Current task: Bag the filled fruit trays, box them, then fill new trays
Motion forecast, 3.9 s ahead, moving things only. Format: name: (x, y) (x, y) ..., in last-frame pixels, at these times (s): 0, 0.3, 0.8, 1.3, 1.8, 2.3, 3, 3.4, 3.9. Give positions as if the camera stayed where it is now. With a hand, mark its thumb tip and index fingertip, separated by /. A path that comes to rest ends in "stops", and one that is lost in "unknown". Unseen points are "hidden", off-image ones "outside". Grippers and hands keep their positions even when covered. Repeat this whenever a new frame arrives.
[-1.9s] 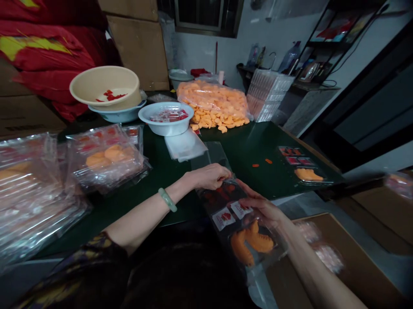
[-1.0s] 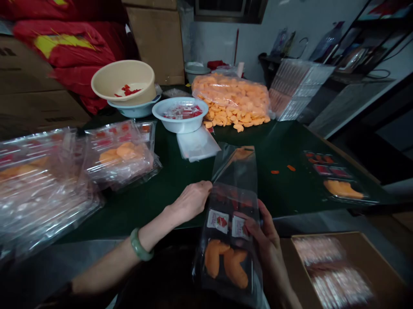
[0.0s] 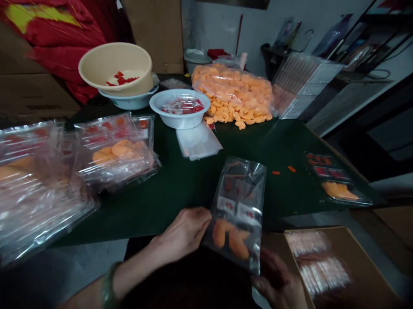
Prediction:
fruit tray with white sachets: (236, 215) (250, 188) (248, 177) (249, 177) (256, 174) (145, 135) (112, 141) (95, 144) (95, 144)
clear plastic bag: (239, 204) (253, 184) (251, 174) (252, 176) (257, 173) (132, 143) (93, 148) (75, 151) hidden
left hand: (207, 221)/(206, 232) (220, 199)/(223, 205) (218, 206)/(223, 207) (226, 180)/(219, 179) (259, 199)/(245, 193) (116, 149)/(118, 151) unknown
right hand: (252, 265)/(255, 247) (247, 224)/(254, 210) (239, 201)/(241, 200) (240, 196)/(241, 205) unknown

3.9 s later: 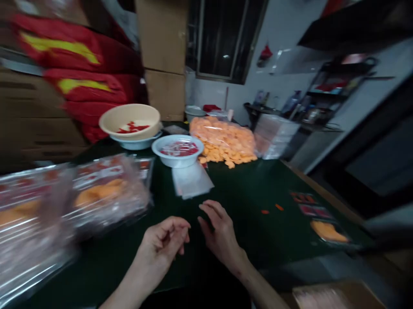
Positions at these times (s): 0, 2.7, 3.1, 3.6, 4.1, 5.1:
fruit tray with red sachets: (318, 217) (254, 220) (247, 223) (243, 225) (237, 239) (249, 305)
clear plastic bag: hidden (196, 179) (197, 180) (196, 181) (197, 180) (221, 208)
left hand: (194, 231)/(194, 235) (206, 188)/(201, 185) (197, 194)/(197, 194) (195, 174)/(193, 181) (209, 179)/(207, 184) (231, 239)/(235, 237)
right hand: (206, 220)/(201, 208) (264, 212)/(260, 208) (255, 214)/(251, 209) (250, 214)/(249, 210) (242, 219)/(234, 215) (252, 275)/(246, 240)

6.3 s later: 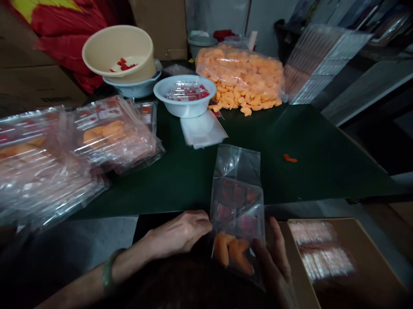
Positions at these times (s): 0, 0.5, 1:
fruit tray with red sachets: (236, 227) (249, 182) (244, 166)
clear plastic bag: (237, 196) (252, 173) (245, 168)
left hand: (207, 226)/(206, 238) (226, 194)/(225, 202) (214, 197)/(213, 205)
right hand: (262, 237)/(269, 219) (252, 219)/(259, 204) (247, 197)/(254, 199)

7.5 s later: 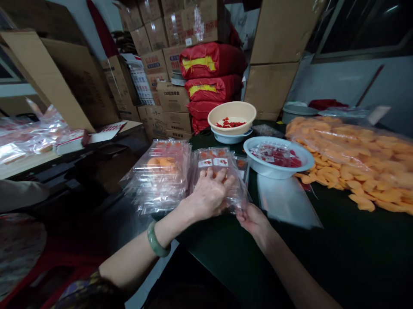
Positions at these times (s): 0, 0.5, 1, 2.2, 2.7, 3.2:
fruit tray with white sachets: (214, 167) (321, 249) (347, 270) hidden (391, 292) (350, 259)
stack of bagged fruit trays: (218, 180) (307, 249) (318, 260) hidden (326, 285) (321, 274)
left hand: (228, 203)/(234, 177) outside (324, 259)/(378, 228) unknown

